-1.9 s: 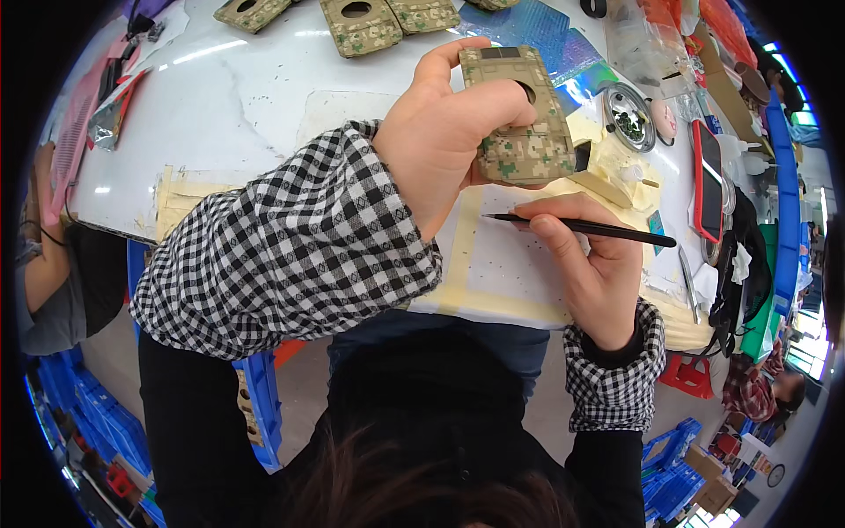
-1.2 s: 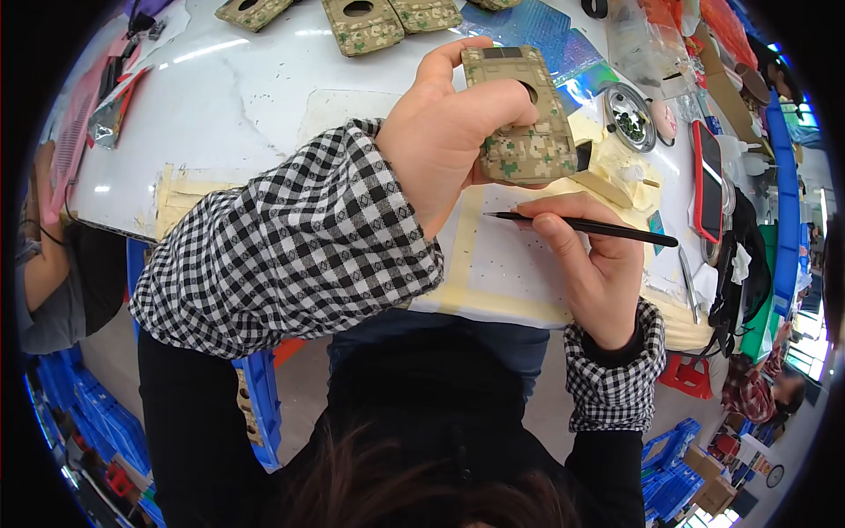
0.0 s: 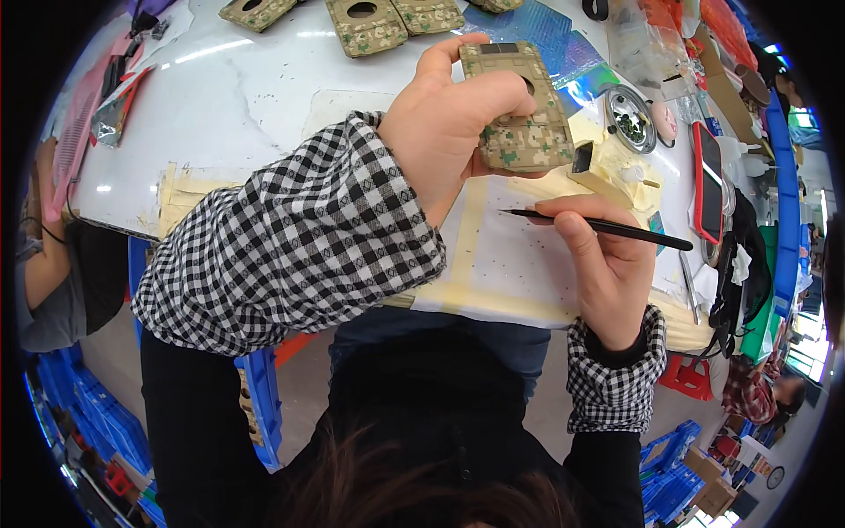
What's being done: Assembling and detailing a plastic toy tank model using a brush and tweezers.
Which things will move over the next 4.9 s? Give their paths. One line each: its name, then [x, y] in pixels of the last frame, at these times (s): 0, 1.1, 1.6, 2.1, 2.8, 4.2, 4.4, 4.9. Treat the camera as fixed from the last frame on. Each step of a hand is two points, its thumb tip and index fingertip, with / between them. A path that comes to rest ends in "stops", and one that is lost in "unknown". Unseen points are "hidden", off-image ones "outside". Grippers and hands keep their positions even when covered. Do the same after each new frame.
camouflage toy tank hull: [518, 108] [542, 190] stops
black tweezers: [598, 226] [710, 255] [705, 256] [705, 253] stops
left hand: [521, 90]/[500, 53] [551, 189]/[559, 134] stops
right hand: [557, 217]/[549, 211] [646, 264]/[630, 223] [632, 271]/[626, 224] [641, 262]/[630, 218] [647, 252]/[627, 216] stops

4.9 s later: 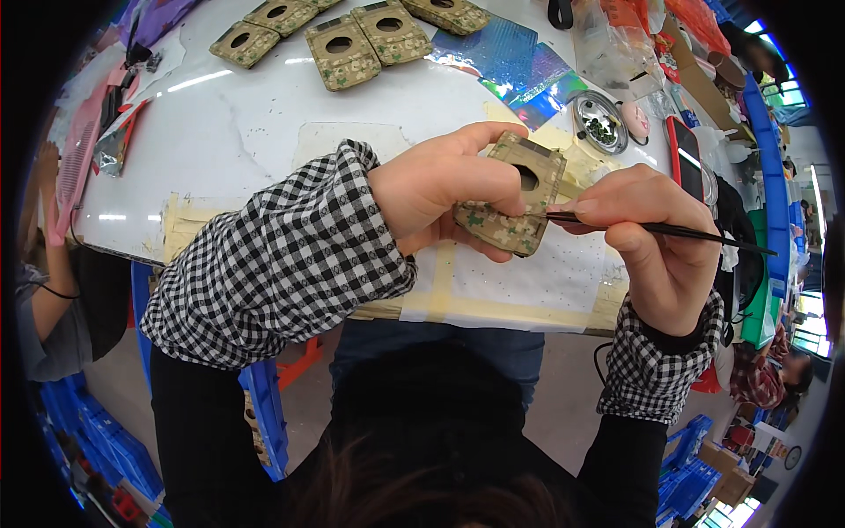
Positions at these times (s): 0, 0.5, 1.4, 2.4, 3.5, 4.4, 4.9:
camouflage toy tank hull: [514, 194] [513, 194] [513, 193] [526, 155] [527, 148] [175, 150] [171, 150]
black tweezers: [663, 228] [660, 228] [676, 215] [709, 208] [667, 241] [687, 261] [717, 290]
right hand: [610, 237]/[588, 208] [607, 237]/[587, 205] [668, 222]/[625, 182] [724, 215]/[686, 166] [657, 250]/[615, 203] [685, 275]/[659, 211] [740, 319]/[717, 216]

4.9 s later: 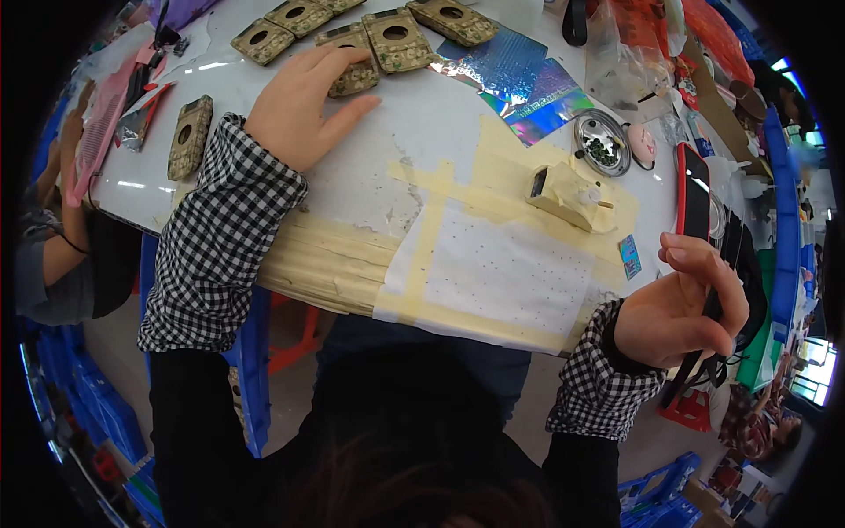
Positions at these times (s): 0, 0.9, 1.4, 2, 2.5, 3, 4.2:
camouflage toy tank hull: [349, 61] [346, 72] [341, 69] [481, 82] [495, 114] [520, 144] [527, 168]
black tweezers: [702, 330] [721, 326] [718, 322] [674, 282] [633, 255] [697, 297] [649, 254]
thin glue applicator with a wooden handle: [603, 205] [603, 205] [603, 205] [603, 205] [600, 204] [660, 222] [593, 199]
left hand: [365, 95]/[363, 53] [363, 89]/[347, 42] [350, 88]/[329, 9] [517, 68]/[527, 74] [451, 68]/[504, 88] [476, 91]/[521, 98] [499, 112]/[524, 119]
right hand: [723, 364]/[712, 249] [746, 359]/[736, 252] [747, 342]/[723, 246] [665, 221]/[662, 208] [605, 217]/[621, 200] [661, 230]/[680, 212] [608, 203]/[614, 190]

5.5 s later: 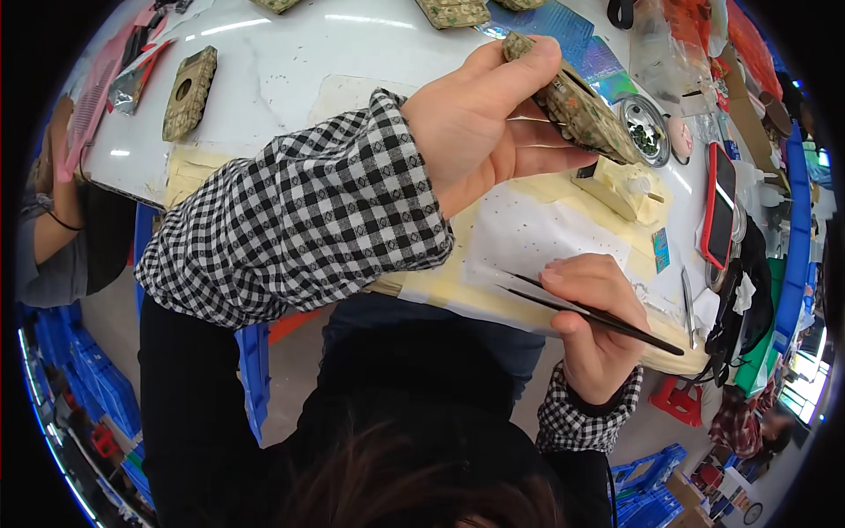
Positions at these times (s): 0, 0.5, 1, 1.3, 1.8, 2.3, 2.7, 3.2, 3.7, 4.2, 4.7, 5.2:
camouflage toy tank hull: [576, 103] [579, 105] [583, 106] [582, 106] [578, 108] [578, 125] stops
black tweezers: [594, 314] [568, 280] [565, 277] [565, 276] [668, 316] [724, 240] [718, 240] [715, 243] stops
left hand: [553, 43]/[569, 70] [561, 45]/[570, 72] [565, 47]/[573, 72] [565, 47]/[573, 72] [560, 50]/[572, 66] [568, 61]/[574, 77] [574, 66]/[574, 74] [575, 67]/[573, 72] [580, 68]/[572, 73] [564, 61]/[579, 75] [560, 64]/[575, 76] [569, 66]/[562, 68]
right hand: [540, 311]/[561, 276] [510, 277]/[524, 264] [508, 274]/[522, 261] [509, 275]/[523, 266] [639, 307]/[651, 289] [701, 206]/[693, 195] [689, 206]/[681, 192] [661, 200]/[673, 189] unknown

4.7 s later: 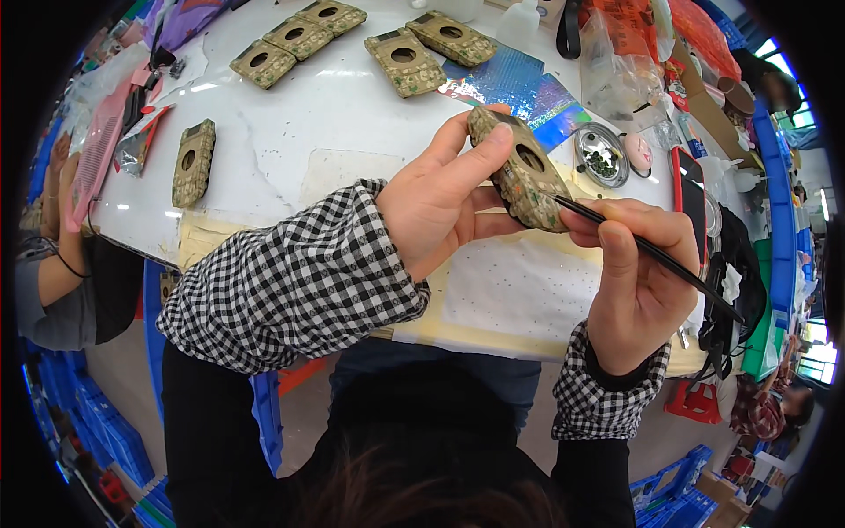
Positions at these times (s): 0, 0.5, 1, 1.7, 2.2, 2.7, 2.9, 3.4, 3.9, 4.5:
black tweezers: [654, 251] [656, 251] [646, 261] [638, 268] stops
left hand: [498, 122]/[520, 124] [504, 123]/[509, 119] [501, 179]/[496, 114] [507, 192]/[496, 116] [505, 191]/[494, 117] [507, 193]/[489, 123] [507, 194]/[490, 121] [502, 190]/[490, 119] [504, 190]/[497, 120] [504, 187]/[501, 121]
right hand: [591, 226]/[604, 213] [608, 229]/[626, 213] [598, 244]/[617, 222] [577, 258]/[608, 230] [574, 262]/[608, 230] unknown

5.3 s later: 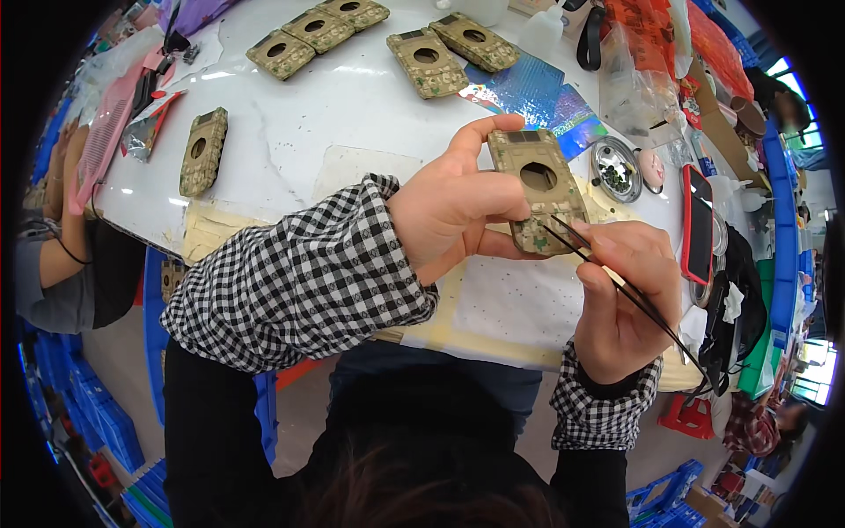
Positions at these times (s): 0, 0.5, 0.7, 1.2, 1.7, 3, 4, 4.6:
camouflage toy tank hull: [539, 191] [540, 193] [540, 193] [541, 193] [540, 192] [537, 180] [551, 211] [554, 212]
black tweezers: [630, 292] [631, 292] [633, 291] [633, 290] [628, 278] [666, 295] [670, 286] [653, 281]
thin glue applicator with a wooden handle: hidden hidden hidden hidden hidden [622, 234] [625, 239] [603, 233]
left hand: [526, 200]/[523, 132] [524, 199]/[521, 131] [527, 201]/[521, 131] [528, 202]/[521, 133] [526, 201]/[524, 134] [519, 174]/[512, 129] [529, 200]/[539, 152] [528, 207]/[535, 157]
right hand: [559, 265]/[596, 243] [558, 264]/[598, 243] [560, 266]/[599, 243] [562, 264]/[599, 245] [568, 265]/[606, 246] [652, 246]/[659, 233] [632, 242]/[641, 228] [612, 235]/[622, 224]

